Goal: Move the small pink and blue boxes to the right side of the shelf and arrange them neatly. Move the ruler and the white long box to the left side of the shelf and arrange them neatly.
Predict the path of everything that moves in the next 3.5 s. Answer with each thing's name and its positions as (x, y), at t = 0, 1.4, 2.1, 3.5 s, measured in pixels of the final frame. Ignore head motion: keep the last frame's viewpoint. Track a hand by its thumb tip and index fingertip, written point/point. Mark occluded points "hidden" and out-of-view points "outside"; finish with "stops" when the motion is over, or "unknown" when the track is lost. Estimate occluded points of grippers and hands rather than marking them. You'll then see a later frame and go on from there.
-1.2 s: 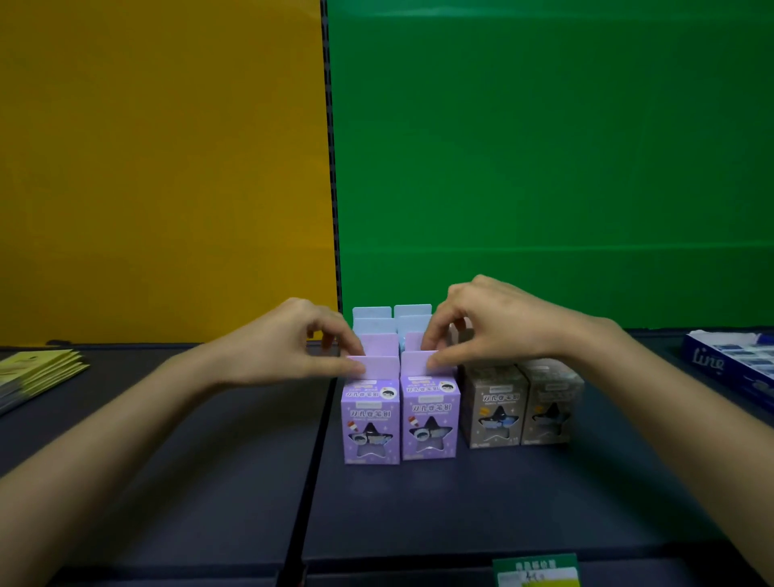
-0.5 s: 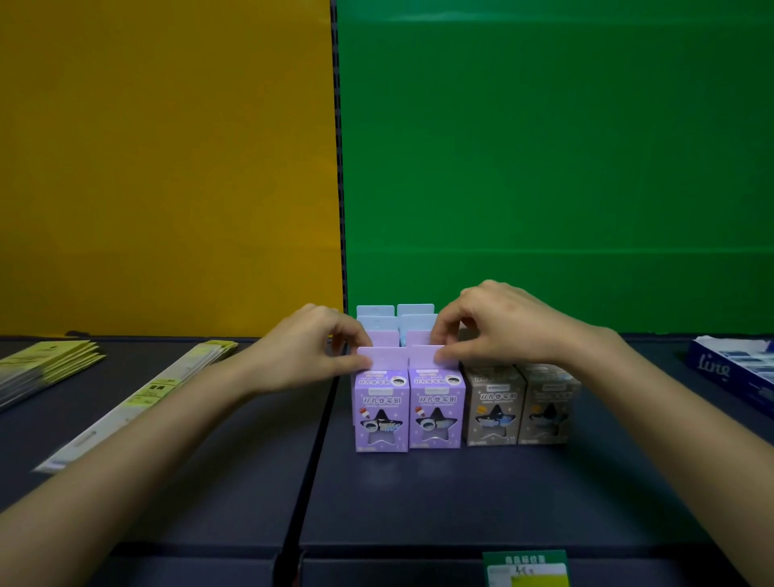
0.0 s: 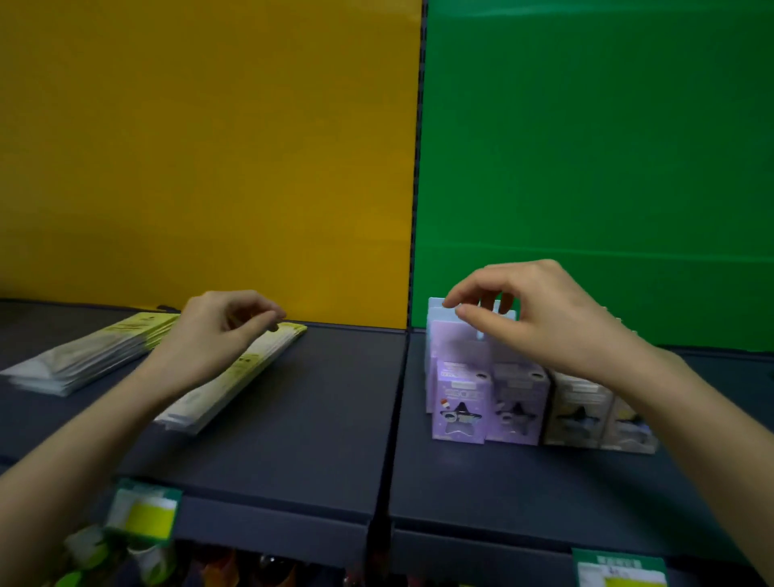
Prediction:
stack of packaged triangle ruler sets: (94, 351) (94, 351) (88, 352) outside
left hand: (280, 310)/(291, 316) (64, 324)/(83, 315) (67, 330)/(98, 320) outside
right hand: (456, 304)/(442, 309) (119, 341)/(155, 330) (103, 331)/(119, 333) outside

